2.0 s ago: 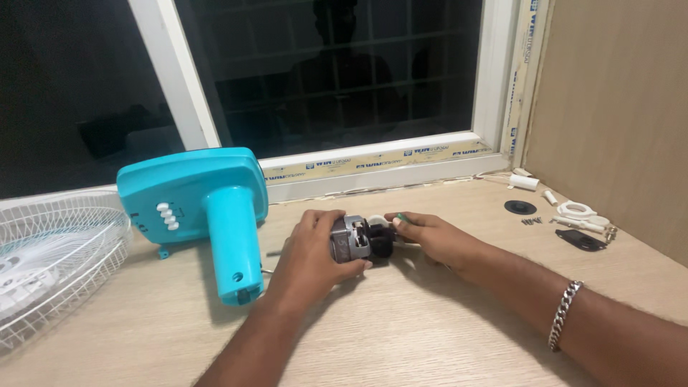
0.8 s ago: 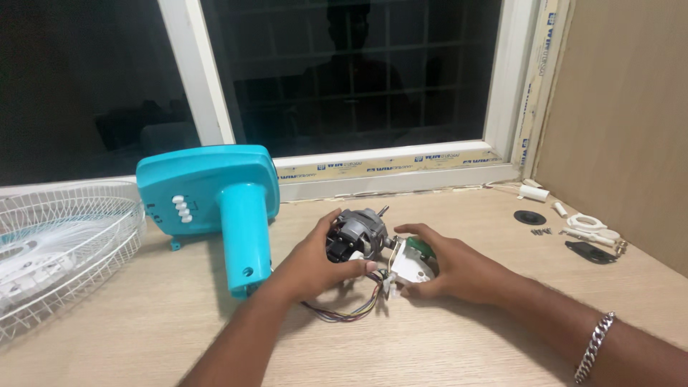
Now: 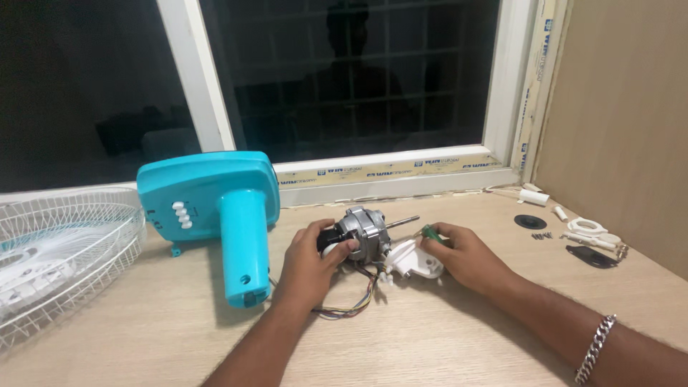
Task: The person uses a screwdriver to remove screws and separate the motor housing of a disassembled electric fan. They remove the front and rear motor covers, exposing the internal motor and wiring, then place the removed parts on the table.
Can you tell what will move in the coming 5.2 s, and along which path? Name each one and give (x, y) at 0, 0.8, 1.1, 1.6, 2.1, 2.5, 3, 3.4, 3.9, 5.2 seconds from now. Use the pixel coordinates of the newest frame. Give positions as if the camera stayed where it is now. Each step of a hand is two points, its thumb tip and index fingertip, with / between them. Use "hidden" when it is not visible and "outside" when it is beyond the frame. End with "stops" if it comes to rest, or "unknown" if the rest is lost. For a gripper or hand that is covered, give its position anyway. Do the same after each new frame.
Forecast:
green-handled screwdriver: (431, 233) (445, 225) (450, 232) (458, 246) (451, 213) (447, 222) (455, 208) (490, 152) (387, 188) (376, 207)
left hand: (356, 243)/(332, 224) (351, 247)/(348, 217) (354, 248)/(351, 222) (354, 243)/(347, 215) (361, 236)/(351, 205) (374, 262)/(365, 212) (360, 243)/(347, 219) (360, 241)/(347, 223) (362, 240)/(353, 222) (364, 242)/(353, 220)
right hand: (424, 239)/(419, 241) (438, 225)/(427, 240) (438, 223)/(429, 241) (442, 219)/(437, 230) (417, 237)/(426, 201) (419, 231)/(421, 218) (436, 204)/(432, 208) (501, 125)/(486, 144) (375, 193)/(373, 189) (372, 216)/(378, 193)

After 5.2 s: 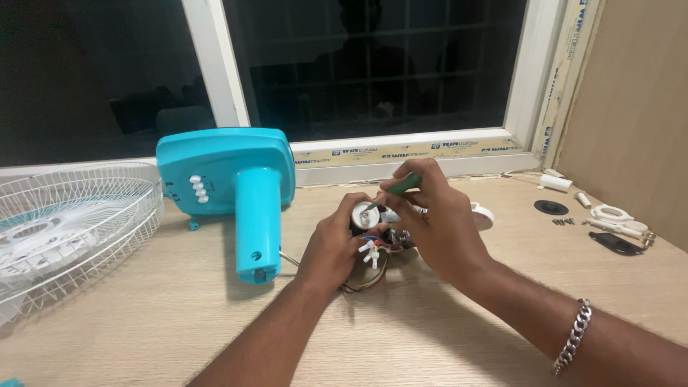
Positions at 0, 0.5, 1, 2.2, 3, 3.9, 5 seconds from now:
green-handled screwdriver: (396, 189) (400, 186) (389, 187) (376, 185) (377, 184) (374, 189) (375, 193)
right hand: (392, 198)/(398, 175) (396, 197)/(405, 164) (378, 193)/(377, 155) (372, 186)/(363, 166) (372, 192)/(363, 170) (377, 191)/(352, 163) (378, 191)/(366, 174)

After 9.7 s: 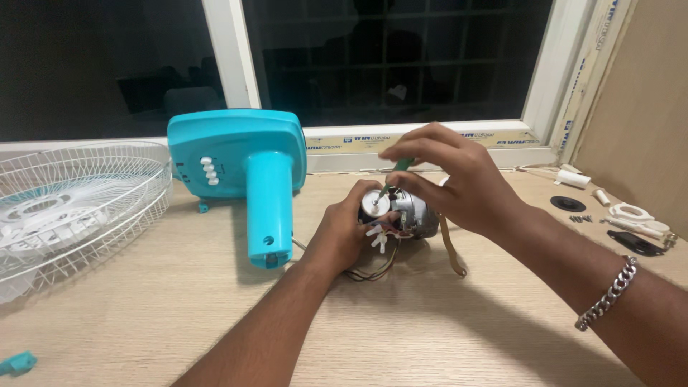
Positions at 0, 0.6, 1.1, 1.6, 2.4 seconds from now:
right hand: (396, 179)/(384, 158) (400, 175)/(378, 146) (397, 173)/(375, 150) (397, 172)/(377, 148) (401, 174)/(378, 145)

